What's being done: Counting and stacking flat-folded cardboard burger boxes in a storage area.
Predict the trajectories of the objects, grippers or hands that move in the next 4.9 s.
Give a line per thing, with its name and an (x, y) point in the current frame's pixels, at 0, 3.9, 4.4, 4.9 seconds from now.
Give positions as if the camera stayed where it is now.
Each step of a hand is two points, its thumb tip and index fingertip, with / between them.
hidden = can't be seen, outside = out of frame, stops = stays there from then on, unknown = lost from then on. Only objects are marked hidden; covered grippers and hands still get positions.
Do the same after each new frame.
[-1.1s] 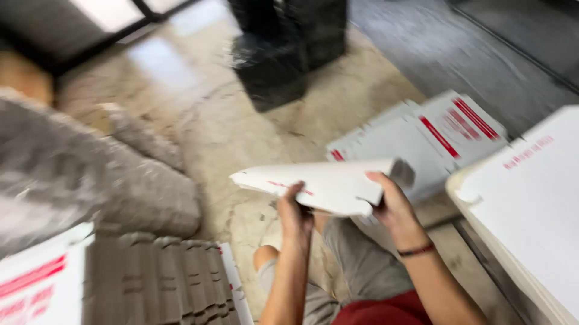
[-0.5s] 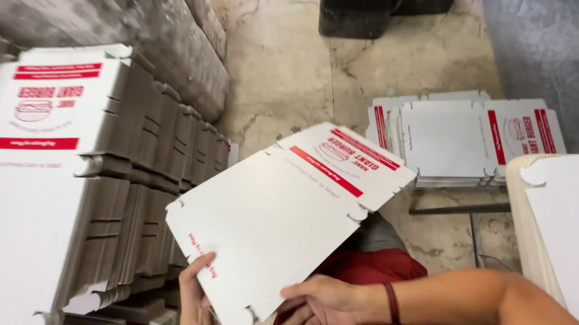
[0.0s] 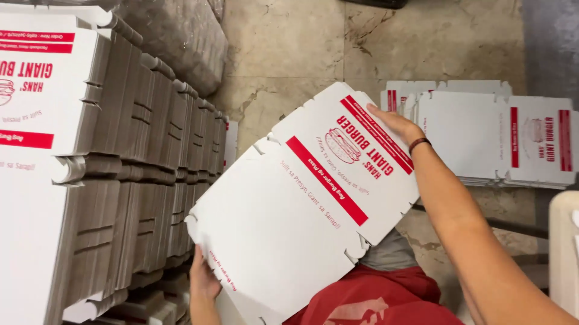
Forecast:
bundle of flat white burger boxes: (303, 199) (334, 200) (323, 227) (300, 194)
right hand: (366, 103)/(363, 127) (543, 157)/(485, 140) (572, 177)/(516, 133) (504, 118)/(487, 138)

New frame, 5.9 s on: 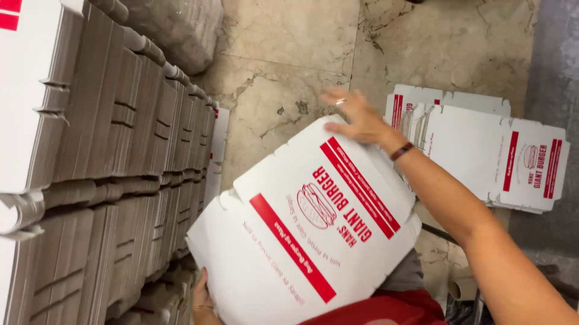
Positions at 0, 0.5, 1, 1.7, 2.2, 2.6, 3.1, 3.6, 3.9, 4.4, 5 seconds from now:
bundle of flat white burger boxes: (299, 230) (298, 233) (348, 294) outside outside outside outside outside outside outside (324, 257)
left hand: (187, 270)/(198, 264) (212, 262)/(202, 271) (222, 211)/(249, 229) outside outside outside outside outside outside outside (305, 170)/(305, 192)
right hand: (322, 126)/(319, 96) (291, 132)/(318, 136) (272, 247)/(309, 203) outside outside outside outside/(468, 319) (467, 319)/(445, 289) (455, 306)/(431, 277) (441, 264)/(451, 221) (397, 163)/(397, 165)

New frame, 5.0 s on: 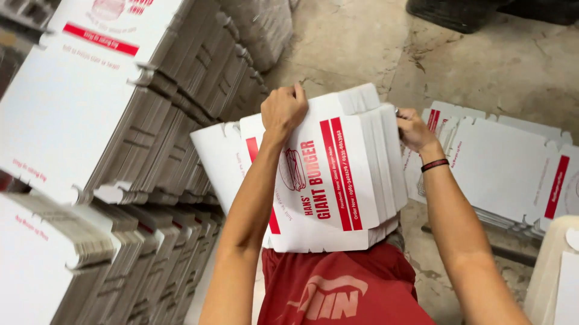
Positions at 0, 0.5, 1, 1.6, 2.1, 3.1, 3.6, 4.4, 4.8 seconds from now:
bundle of flat white burger boxes: (308, 176) (341, 174) (327, 182) (321, 175) (312, 179) (304, 167) (306, 168) (322, 181) (324, 177)
left hand: (297, 85)/(298, 108) (291, 106)/(292, 131) (262, 134)/(282, 142) (355, 90)/(339, 106) (369, 107)/(346, 124) (203, 151)/(208, 168) (209, 173)/(216, 173) (191, 166)/(174, 158) (220, 137)/(215, 143)
right hand: (385, 120)/(384, 121) (412, 150)/(391, 142) (395, 149)/(407, 173) (443, 120)/(428, 143) (392, 149)/(404, 152) (402, 130)/(421, 127) (406, 130)/(400, 133) (433, 167)/(436, 152) (428, 152)/(430, 149)

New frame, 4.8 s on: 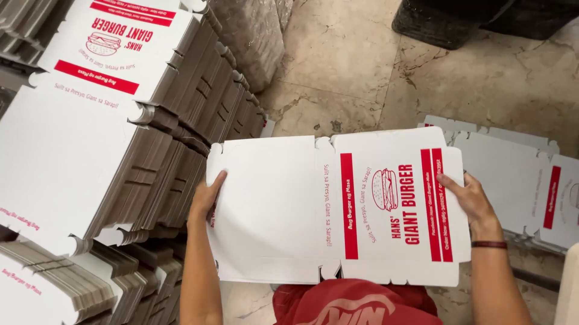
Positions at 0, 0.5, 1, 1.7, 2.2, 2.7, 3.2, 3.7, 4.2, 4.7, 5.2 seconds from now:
bundle of flat white burger boxes: (335, 208) (344, 211) (347, 218) (341, 244) (333, 250) (322, 250) (323, 233) (328, 223) (312, 184) (305, 230) (279, 213)
left hand: (225, 172)/(218, 175) (255, 152)/(243, 125) (294, 151)/(295, 129) (258, 261)/(215, 245) (279, 278)/(241, 254) unknown
right hand: (438, 178)/(438, 174) (454, 209)/(461, 203) (471, 232)/(464, 231) (542, 249)/outside (543, 251)/(554, 214) outside/(578, 200) outside/(550, 207) outside/(562, 197) (453, 206)/(504, 205) (474, 201)/(517, 121) (426, 177)/(480, 142)

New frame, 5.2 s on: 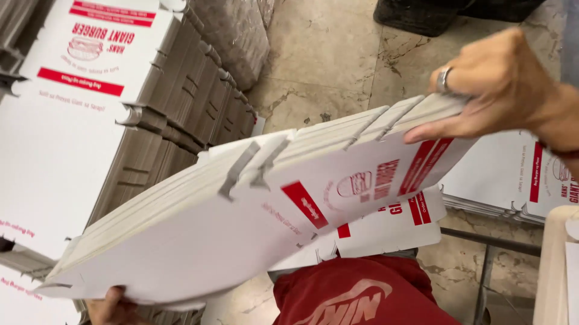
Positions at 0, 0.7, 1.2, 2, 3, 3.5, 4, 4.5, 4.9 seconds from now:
bundle of flat white burger boxes: (271, 194) (324, 194) (343, 185) (363, 201) (344, 195) (331, 189) (341, 189) (339, 197) (338, 190)
left hand: (133, 280)/(111, 258) (304, 125)/(292, 101) (311, 101)/(302, 132) (297, 117)/(290, 151) (284, 121)/(295, 149) (289, 120)/(296, 145) (283, 124)/(290, 150) (284, 122)/(290, 151) (291, 114)/(290, 148)
right hand: (408, 142)/(455, 104) (316, 122)/(342, 97) (326, 127)/(354, 110) (350, 138)/(351, 111) (413, 156)/(410, 163) (408, 140)/(387, 137) (396, 158)/(383, 136) (402, 152)/(387, 130) (415, 154)/(393, 128)

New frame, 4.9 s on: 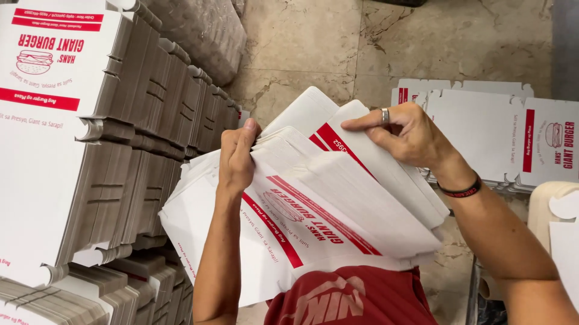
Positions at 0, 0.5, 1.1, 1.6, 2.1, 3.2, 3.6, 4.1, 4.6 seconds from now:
left hand: (249, 121)/(253, 156) (252, 126)/(238, 156) (255, 126)/(243, 156) (252, 127)/(239, 156) (254, 127)/(242, 156) stops
right hand: (376, 157)/(353, 130) (368, 192)/(350, 138) (377, 163)/(344, 144) (364, 186)/(342, 143) (363, 168)/(341, 145) (360, 172)/(342, 143) (359, 192)/(343, 145) (353, 173)/(338, 151) (359, 186)/(343, 149)

